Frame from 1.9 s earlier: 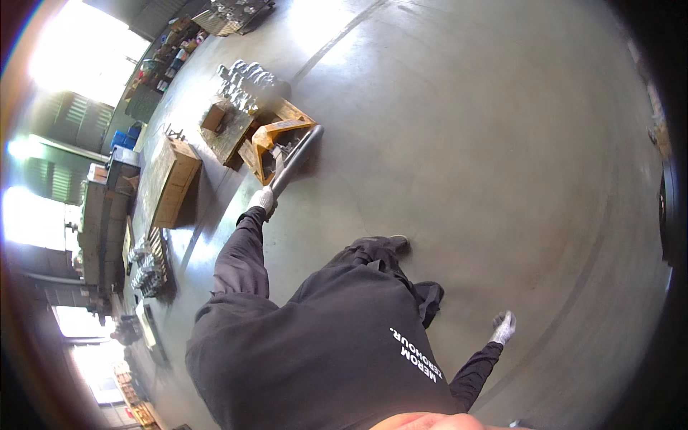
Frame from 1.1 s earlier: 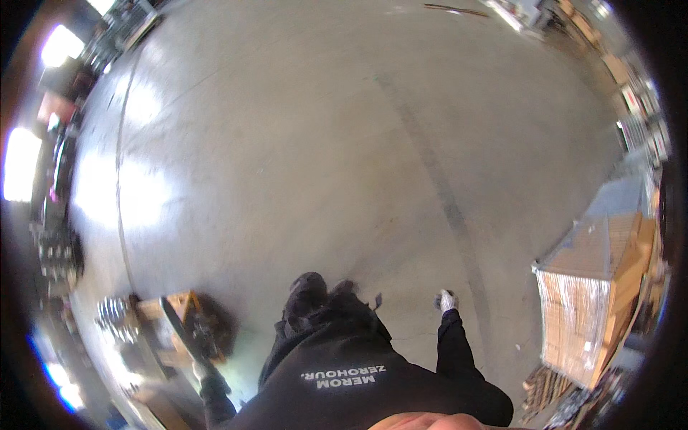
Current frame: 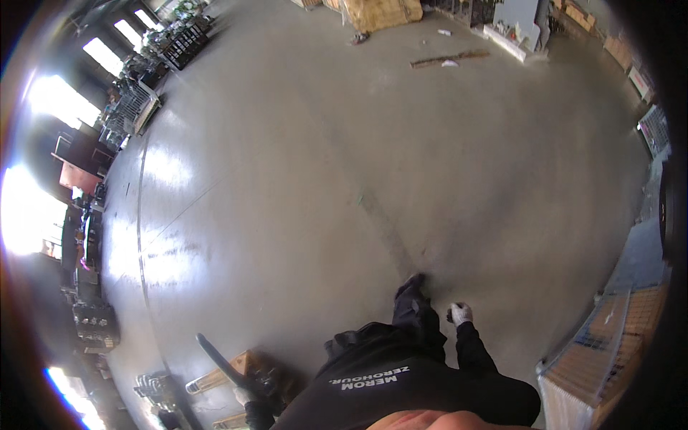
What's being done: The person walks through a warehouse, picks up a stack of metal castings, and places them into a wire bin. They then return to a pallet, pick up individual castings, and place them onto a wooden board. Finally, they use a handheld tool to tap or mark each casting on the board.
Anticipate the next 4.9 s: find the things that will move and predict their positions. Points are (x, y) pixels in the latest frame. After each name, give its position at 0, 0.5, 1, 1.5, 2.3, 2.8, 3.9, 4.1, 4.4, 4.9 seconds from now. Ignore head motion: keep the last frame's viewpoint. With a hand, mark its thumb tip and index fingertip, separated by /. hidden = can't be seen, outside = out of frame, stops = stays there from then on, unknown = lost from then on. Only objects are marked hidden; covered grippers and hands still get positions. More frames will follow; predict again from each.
yellow pallet jack: (237, 382) (262, 331) (310, 265) (352, 206) (357, 114) stops
left hand: (248, 375)/(247, 381) (273, 273)/(264, 284) (313, 93)/(314, 106) (333, 35)/(321, 41) (450, 274)/(435, 278) (393, 395)/(386, 396) outside outside outside outside
right hand: (453, 303)/(451, 306) (483, 190)/(481, 193) (518, 152)/(519, 155) (505, 108)/(504, 111) (443, 142)/(440, 142) (327, 291)/(328, 287) (237, 360)/(244, 357) (229, 358)/(233, 357) (177, 364)/(179, 362) (169, 383)/(170, 381)

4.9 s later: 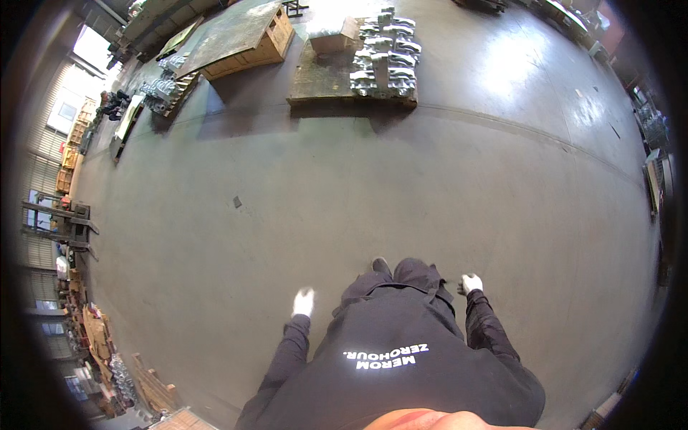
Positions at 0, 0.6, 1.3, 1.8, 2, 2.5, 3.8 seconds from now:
cardboard box of white foam sheets: (333, 37) (333, 37) (333, 37) (333, 37) (332, 40) (330, 40) (327, 225)
left hand: (310, 292)/(309, 289) (287, 211)/(287, 214) (230, 83)/(231, 85) (244, 65)/(245, 71) (238, 58)/(239, 63) (234, 60)/(235, 65) (310, 88)/(311, 89)
right hand: (464, 276)/(464, 276) (401, 113)/(403, 116) (357, 65)/(359, 68) (324, 46)/(329, 53) (327, 49)/(326, 55) (332, 55)/(330, 56) (305, 214)/(310, 210)

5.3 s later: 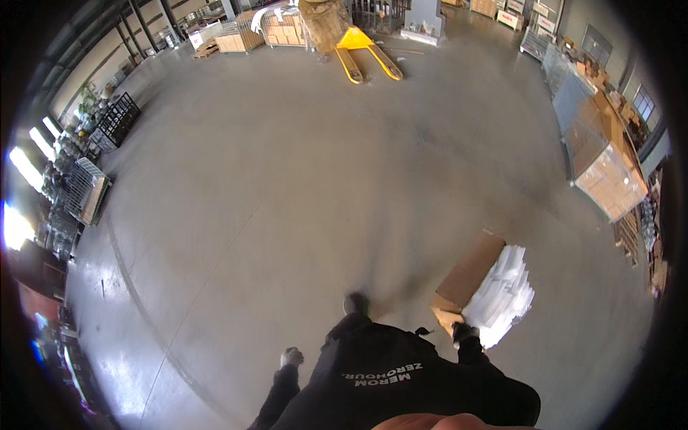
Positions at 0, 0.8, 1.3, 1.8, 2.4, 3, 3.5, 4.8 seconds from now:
cardboard box of white foam sheets: (484, 290) (444, 163) (410, 95) (371, 79) (329, 29) (293, 19) (267, 0) hidden
left hand: (295, 348)/(300, 349) (303, 187)/(304, 190) (282, 115)/(283, 119) (277, 93)/(276, 96) (258, 72)/(259, 73) (258, 63)/(257, 64) (257, 55)/(258, 55) (260, 39)/(261, 42)
right hand: (453, 331)/(454, 327) (416, 178)/(417, 177) (394, 116)/(395, 120) (370, 89)/(365, 92) (335, 43)/(330, 45) (301, 29)/(300, 31) (277, 9)/(275, 11) (261, 22)/(261, 23)

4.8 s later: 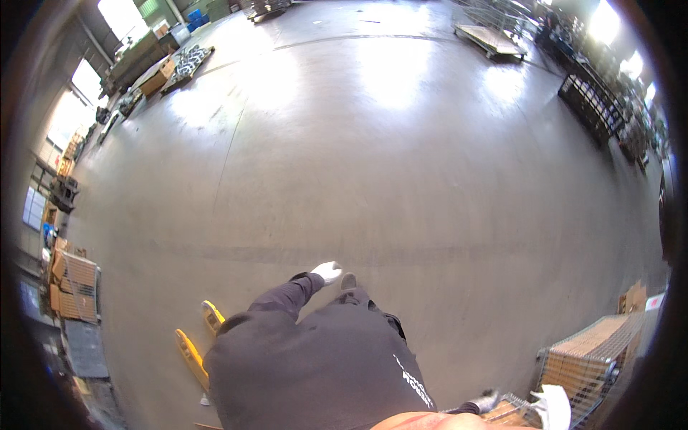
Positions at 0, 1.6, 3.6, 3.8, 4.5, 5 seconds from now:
left hand: (340, 272)/(338, 269) (261, 152)/(261, 159) (190, 89)/(190, 92) (171, 86)/(172, 88) (163, 76)/(163, 78) (168, 70)/(168, 72)
right hand: (495, 390)/(495, 388) (341, 89)/(341, 93) (202, 49)/(203, 50) (209, 56)/(210, 57) (184, 49)/(185, 51) (185, 61)/(186, 63)

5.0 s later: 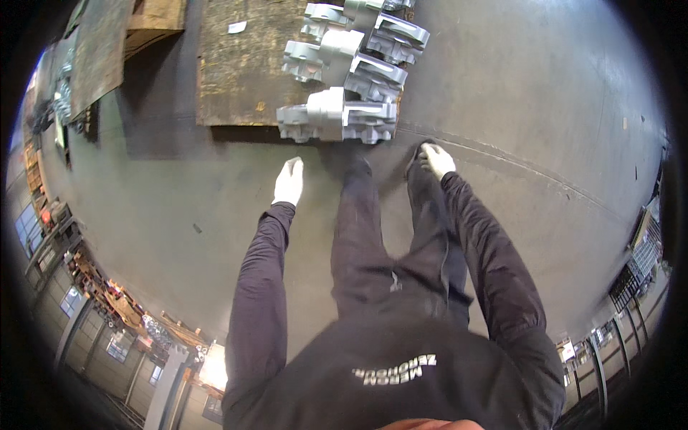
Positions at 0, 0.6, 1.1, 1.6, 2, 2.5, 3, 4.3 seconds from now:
silver metal casting: (335, 118) (337, 120) (341, 116) (348, 112) stops
silver metal casting: (344, 67) (344, 67) (344, 67) (344, 67) (344, 68) (346, 75) (353, 83) (352, 65)
left hand: (299, 165)/(296, 162) (311, 102)/(317, 109) (315, 103)/(321, 111) (325, 99)/(331, 108) (288, 64)/(280, 72) (283, 64)/(276, 74) (288, 71)/(290, 81) (291, 35)/(281, 38)
right hand: (424, 145)/(425, 147) (391, 122)/(395, 128) (393, 128)/(397, 134) (401, 125)/(403, 131) (399, 87)/(408, 94) (406, 75)/(406, 87) (409, 85)/(409, 95) (427, 46)/(432, 59)

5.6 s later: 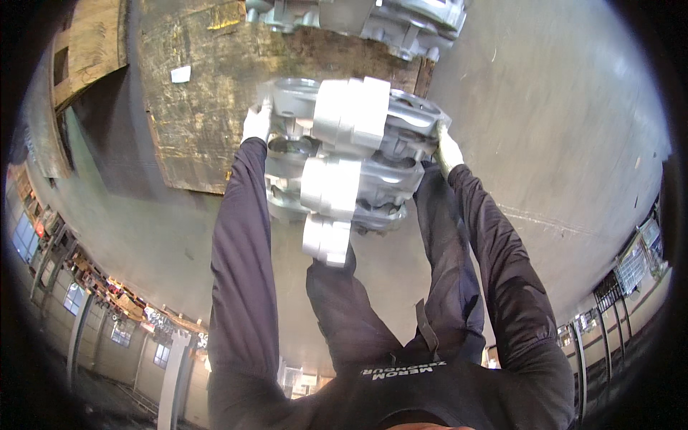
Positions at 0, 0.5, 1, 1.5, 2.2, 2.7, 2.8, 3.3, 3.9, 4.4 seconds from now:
silver metal casting: (355, 19) (358, 4) (363, 35) (368, 46) (373, 42) stops
left hand: (268, 97)/(259, 105) (239, 5)/(226, 13) (257, 29)/(249, 36) (259, 40)/(253, 44) outside outside outside outside outside (283, 129)/(265, 110)
right hand: (442, 122)/(431, 129) (454, 34)/(445, 44) (454, 67)/(450, 76) (468, 72)/(465, 80) outside/(466, 10) outside/(471, 12) (473, 3)/(469, 21) (469, 12)/(466, 27) (472, 26)/(464, 40) (499, 82)/(498, 88)

